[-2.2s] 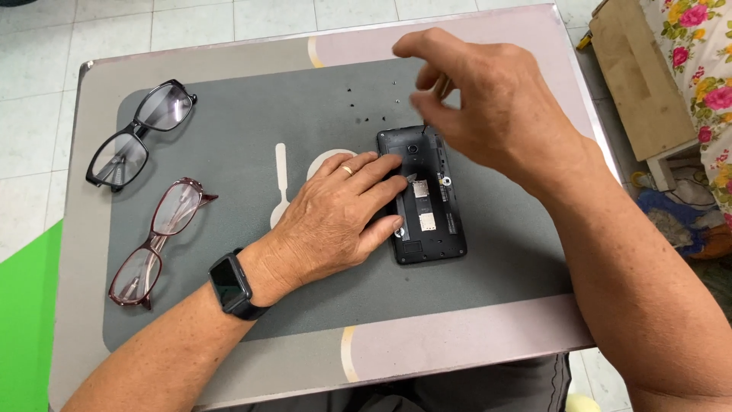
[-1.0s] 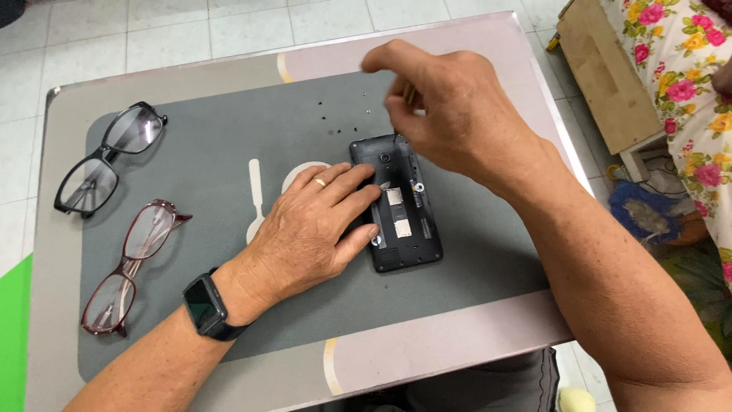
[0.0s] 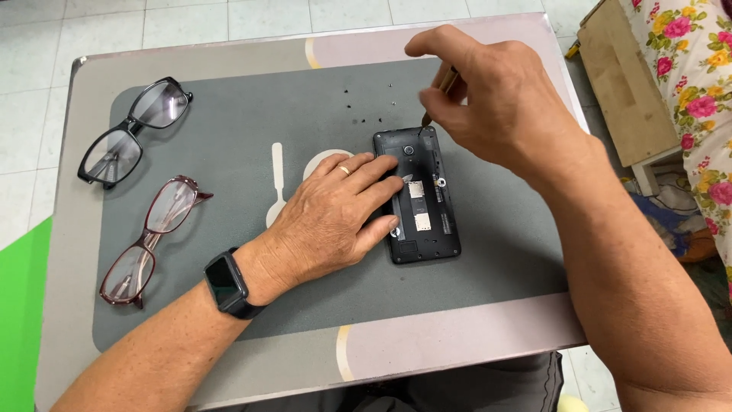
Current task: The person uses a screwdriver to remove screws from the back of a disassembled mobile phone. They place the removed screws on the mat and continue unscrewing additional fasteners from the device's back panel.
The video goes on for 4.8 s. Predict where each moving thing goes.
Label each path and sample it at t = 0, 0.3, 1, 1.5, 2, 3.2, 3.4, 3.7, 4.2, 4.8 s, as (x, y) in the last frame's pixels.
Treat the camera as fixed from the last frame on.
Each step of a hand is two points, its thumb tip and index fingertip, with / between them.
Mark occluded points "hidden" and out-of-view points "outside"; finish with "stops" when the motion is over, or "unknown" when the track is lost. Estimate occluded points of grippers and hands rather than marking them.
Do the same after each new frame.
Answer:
left hand: (395, 220)/(399, 185) (395, 220)/(399, 185) (396, 219)/(399, 186) (396, 219)/(398, 186) (397, 218)/(399, 185) (396, 219)/(398, 186) (396, 217)/(399, 185) (395, 217)/(400, 185) (394, 219)/(400, 185) (342, 319)/(381, 269)
right hand: (436, 93)/(411, 56) (433, 90)/(415, 56) (436, 90)/(413, 55) (442, 94)/(409, 58) (438, 96)/(413, 58) (437, 95)/(413, 57) (448, 101)/(428, 75) (444, 92)/(464, 78) (433, 94)/(415, 61) (457, 101)/(474, 99)

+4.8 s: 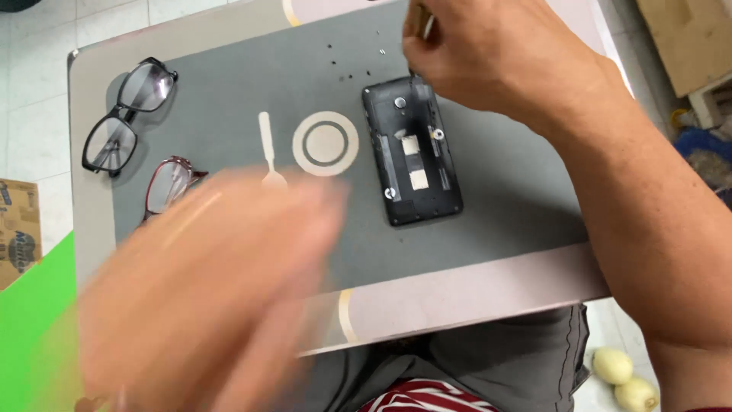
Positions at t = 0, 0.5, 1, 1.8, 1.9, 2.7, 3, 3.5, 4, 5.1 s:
gold precision screwdriver: (420, 27) (432, 18) (429, 25) (425, 31) (427, 28) (417, 39) (419, 38) (427, 33) (427, 34) (422, 36)
right hand: (444, 40)/(460, 34) (441, 34)/(460, 35) (413, 27)/outside (414, 38)/outside (438, 38)/outside (436, 47)/outside (437, 46)/(371, 3) (414, 32)/outside (425, 32)/outside (433, 45)/(378, 9)

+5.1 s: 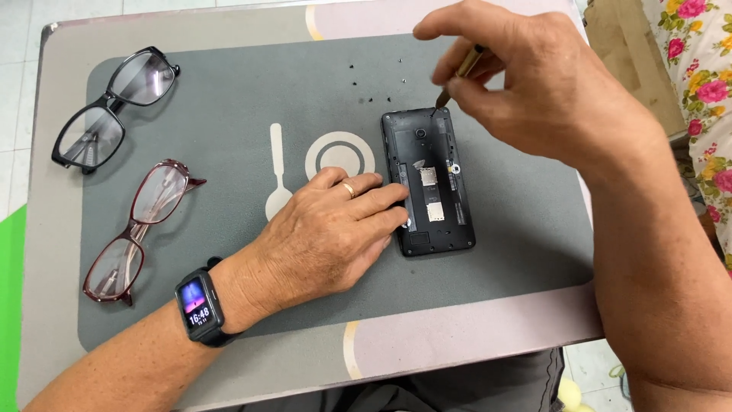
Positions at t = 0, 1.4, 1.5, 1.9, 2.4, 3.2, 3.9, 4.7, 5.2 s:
right hand: (468, 81)/(423, 38) (454, 63)/(425, 25) (467, 84)/(411, 40) (441, 82)/(418, 23) (462, 70)/(428, 15) (452, 69)/(428, 17) (447, 85)/(412, 48) (460, 70)/(428, 13) (454, 70)/(425, 23)

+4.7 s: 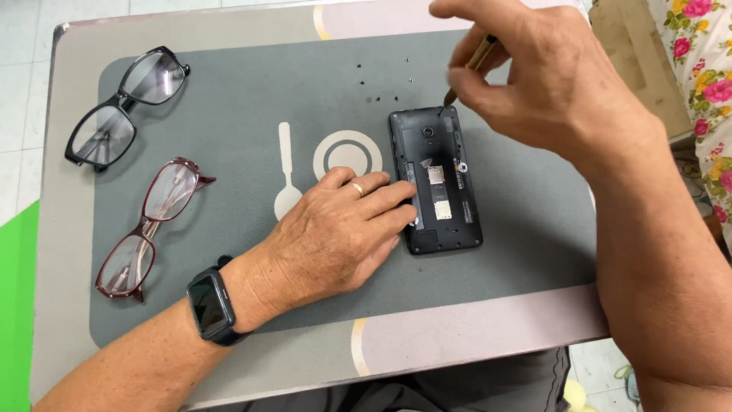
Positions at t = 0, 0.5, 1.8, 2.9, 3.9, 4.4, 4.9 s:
right hand: (468, 68)/(437, 12) (462, 69)/(433, 22) (472, 81)/(426, 31) (462, 70)/(436, 31) (464, 72)/(440, 28) (461, 64)/(448, 17) (462, 69)/(442, 20)

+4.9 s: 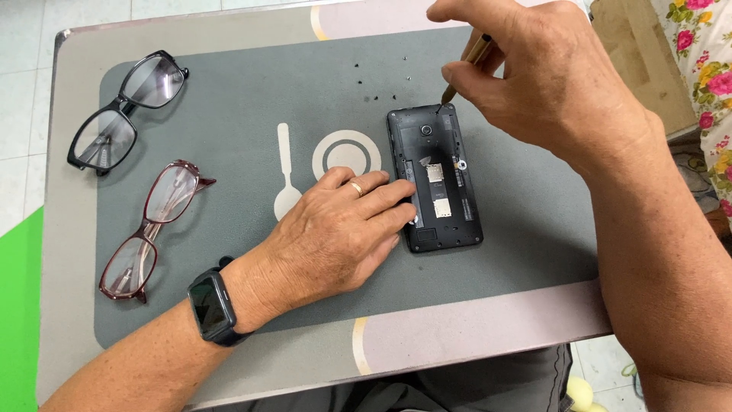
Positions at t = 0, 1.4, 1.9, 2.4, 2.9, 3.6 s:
gold precision screwdriver: (468, 64) (431, 59) (450, 47) (558, 218) (522, 236) (514, 235)
tiny black screw: (376, 97) (375, 98) (389, 79) (480, 234) hidden hidden
right hand: (459, 66)/(438, 17) (426, 45)/(431, 7) (457, 22)/(476, 29) (546, 195)/(579, 157) (499, 215)/(513, 188) (493, 218)/(504, 188)

